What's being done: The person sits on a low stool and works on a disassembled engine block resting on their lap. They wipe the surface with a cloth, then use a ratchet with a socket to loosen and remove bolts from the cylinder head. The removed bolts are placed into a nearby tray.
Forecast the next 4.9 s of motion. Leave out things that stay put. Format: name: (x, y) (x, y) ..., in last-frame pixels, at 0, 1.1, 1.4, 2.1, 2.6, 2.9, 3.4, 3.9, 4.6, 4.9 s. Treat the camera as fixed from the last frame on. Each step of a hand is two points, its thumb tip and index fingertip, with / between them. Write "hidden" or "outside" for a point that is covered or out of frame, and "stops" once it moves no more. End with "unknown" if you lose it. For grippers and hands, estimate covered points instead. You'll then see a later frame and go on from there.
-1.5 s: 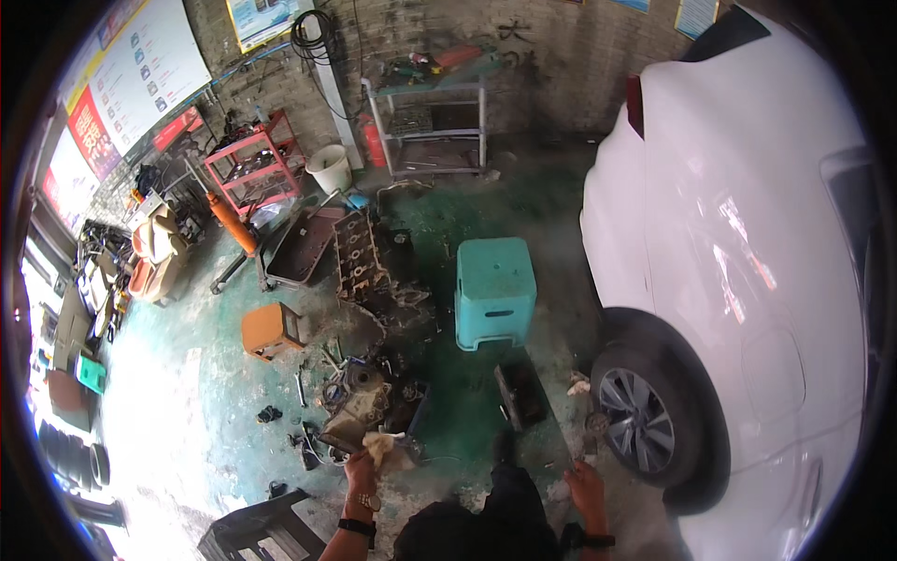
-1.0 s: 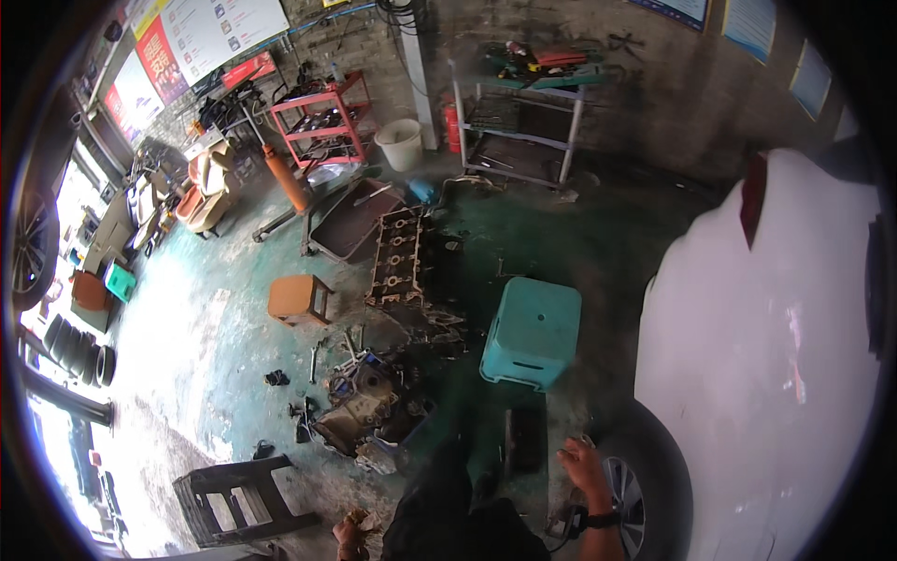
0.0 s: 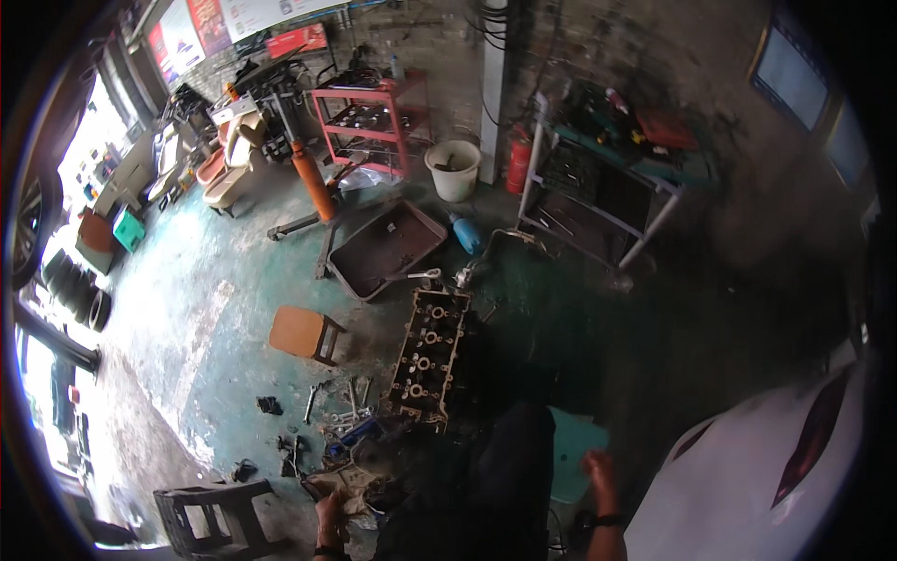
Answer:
stained beige cloth: (341, 494) (527, 470) hidden hidden hidden (549, 435) (504, 398) (442, 380) (470, 411) (474, 381)
teal plastic stool: (572, 452) (572, 452) (561, 456) (578, 450) (580, 423) (556, 416) (528, 406) stops
left hand: (336, 490)/(344, 496) (490, 449)/(501, 453) (488, 466)/(497, 470) (506, 459)/(516, 460) (527, 435)/(534, 439) (519, 435)/(524, 441) (487, 393)/(496, 395) (450, 388)/(448, 381) (475, 410)/(473, 402) (477, 388)/(487, 368)
right hand: (583, 450)/(579, 447) (510, 435)/(515, 434) (525, 446)/(528, 443) (541, 434)/(537, 431) (557, 407)/(548, 402) (555, 410)/(546, 403) (497, 405)/(490, 402) (504, 373)/(500, 372) (504, 412)/(482, 396) (494, 381)/(487, 373)

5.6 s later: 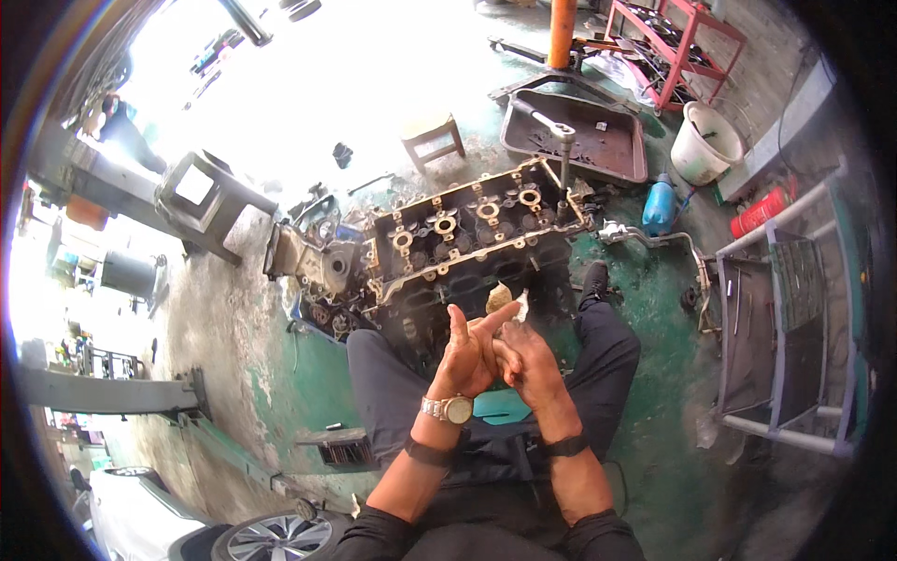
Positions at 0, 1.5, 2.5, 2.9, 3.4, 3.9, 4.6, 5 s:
stained beige cloth: (505, 302) (509, 363) stops
ratchet wrench with extension bar: (552, 126) (552, 126) (534, 146) (534, 189) (607, 178) (641, 167) (615, 142) (582, 153)
left hand: (444, 307)/(516, 305) (400, 251)/(396, 256) (405, 255)/(397, 260) (404, 253)/(398, 263) (405, 254)/(400, 262) (404, 254)/(400, 262) (403, 256)/(399, 263) (432, 230)/(425, 226)
right hand: (510, 322)/(491, 325) (579, 213)/(584, 197) (500, 160)/(522, 153) (520, 188)/(535, 189) (622, 220)/(626, 186) (674, 195)/(670, 174) (628, 140)/(623, 133) (584, 144)/(578, 130)

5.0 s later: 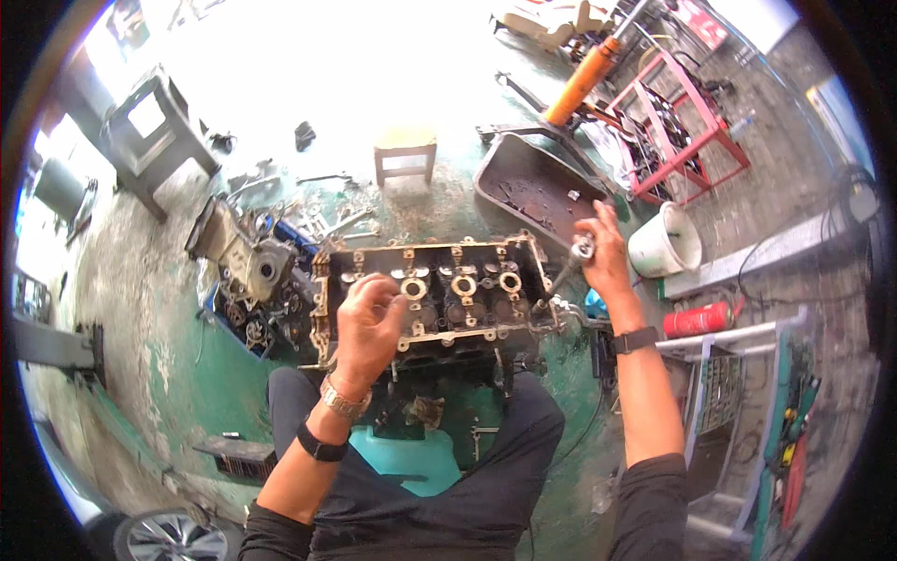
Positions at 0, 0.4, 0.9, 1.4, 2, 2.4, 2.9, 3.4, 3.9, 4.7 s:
ratchet wrench with extension bar: (580, 252) (567, 238) (555, 246) (544, 249) (551, 293) (571, 299) (595, 295) (583, 299) (594, 296) (570, 300)
left hand: (404, 299)/(396, 290) (547, 247)/(546, 222) (541, 250)/(568, 217) (541, 268)/(539, 249) (560, 289)/(555, 277) (577, 278)/(565, 281) (585, 299)/(580, 285) (583, 282)/(576, 285) (585, 285)/(586, 288) (573, 285)/(569, 284)
right hand: (582, 240)/(583, 226) (558, 245)/(562, 217) (564, 260)/(565, 225) (562, 285)/(569, 269) (477, 381)/(493, 343) (541, 388)/(548, 349) (628, 351)/(631, 330) (585, 378)/(602, 354) (620, 349)/(629, 334) (558, 374)/(579, 347)

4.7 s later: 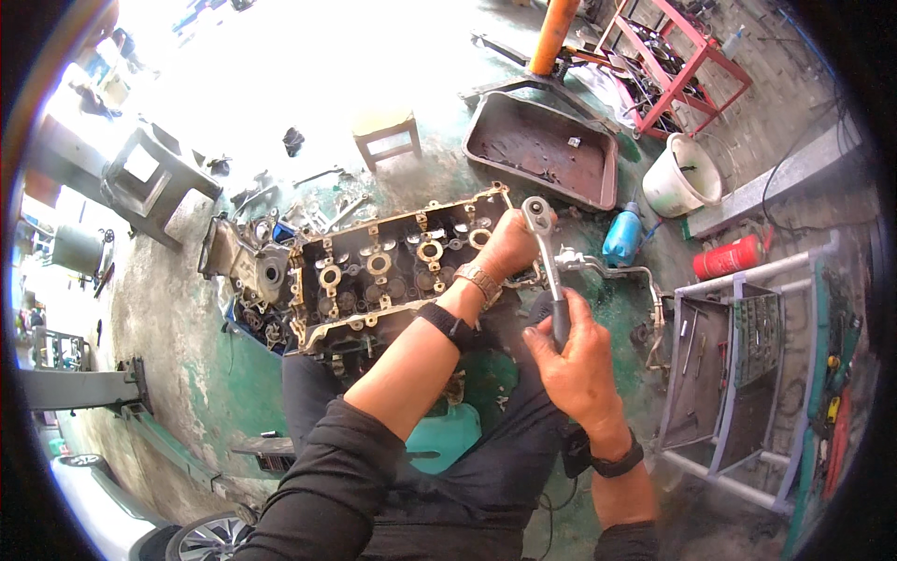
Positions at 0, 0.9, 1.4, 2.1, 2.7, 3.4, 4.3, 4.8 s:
ratchet wrench with extension bar: (547, 248) (556, 252) (579, 243) (565, 256) (593, 228) (572, 243) (580, 239) (587, 233)
left hand: (554, 231)/(550, 232) (550, 239)/(545, 238) (555, 245)/(545, 252) (552, 243)/(547, 253) (553, 241)/(548, 251) (550, 236)/(546, 246) (551, 236)/(544, 249) (553, 237)/(544, 255)
right hand: (532, 334)/(555, 300) (539, 339)/(572, 295) (592, 311)/(603, 286) (527, 344)/(573, 285) (621, 284)/(627, 256) (539, 337)/(575, 269) (570, 333)/(605, 274) (620, 311)/(624, 256)

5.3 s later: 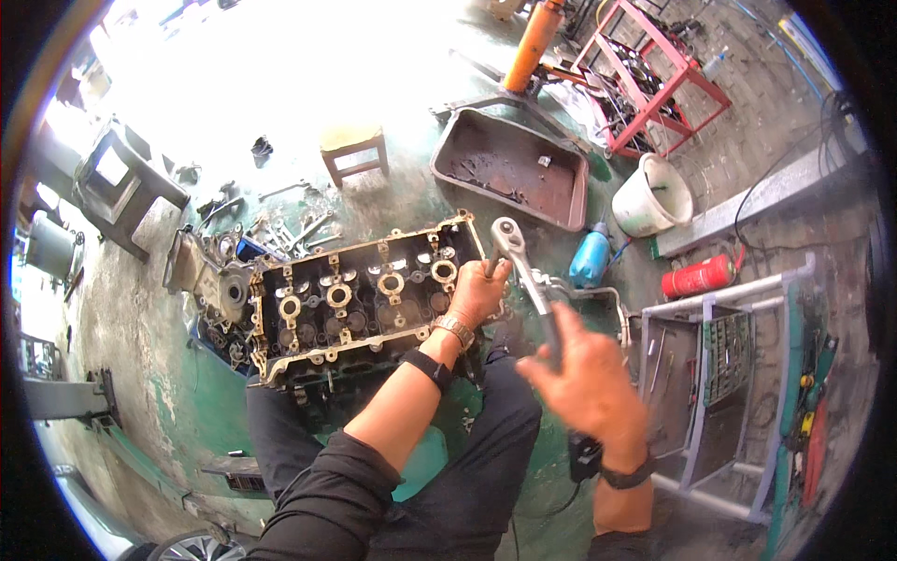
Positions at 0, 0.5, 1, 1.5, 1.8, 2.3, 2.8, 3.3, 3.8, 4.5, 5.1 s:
ratchet wrench with extension bar: (521, 266) (514, 256) (520, 244) (403, 215) (193, 299) (165, 400) (166, 365) (145, 400) (152, 454) (202, 457) (256, 451)
small dark socket bit: hidden hidden hidden (504, 261) (504, 261) (492, 268) (481, 273) (511, 309) (474, 416) (416, 473) (375, 499)
left hand: (508, 271)/(502, 275) (505, 258)/(494, 280) (510, 253)/(506, 268) (406, 225)/(416, 230) (277, 286)/(288, 328) (232, 367)/(259, 403) (227, 367)/(257, 401) (215, 399)/(248, 432) (220, 453)/(258, 482) (320, 481)/(318, 493) (379, 497)/(379, 483)
right hand: (533, 356)/(559, 309) (547, 339)/(561, 297) (558, 347)/(577, 289) (577, 307)/(575, 280) (519, 287)/(516, 271) (484, 280)/(480, 266) (486, 278)/(487, 272) (535, 320)/(524, 301) (500, 422)/(495, 400) (434, 473)/(440, 455) (387, 505)/(391, 486)

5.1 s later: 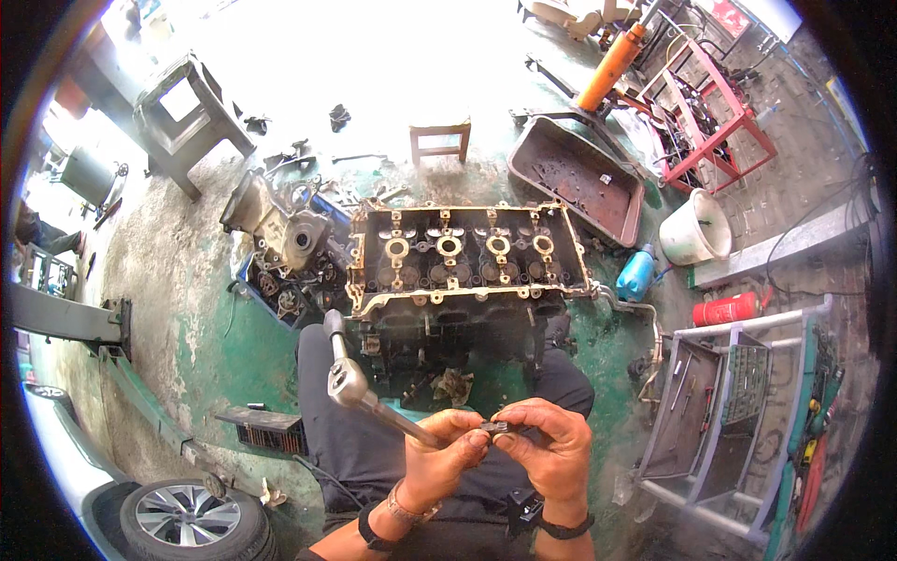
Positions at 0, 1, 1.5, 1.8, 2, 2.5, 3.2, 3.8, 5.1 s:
ratchet wrench with extension bar: (348, 379) (341, 365) (280, 379) (286, 378) (286, 376) (297, 363) (313, 378) (323, 384) (357, 381)
small dark socket bit: (495, 426) (522, 420) (441, 438) (439, 446) (457, 454) (439, 446) (451, 443) (457, 453) (458, 457)
left hand: (479, 435)/(480, 421) (434, 406)/(463, 426) (323, 379)/(364, 395) (331, 380)/(372, 395) (343, 387)/(386, 402) (349, 380)/(388, 394) (362, 383)/(409, 382) (366, 393)/(422, 392) (388, 388)/(441, 393)
right hand: (492, 440)/(503, 418) (538, 411)/(528, 409) (436, 454)/(441, 432) (432, 465)/(434, 439) (435, 462)/(442, 437) (430, 454)/(438, 438) (438, 457)/(456, 438) (441, 466)/(461, 452) (490, 448)/(502, 424)

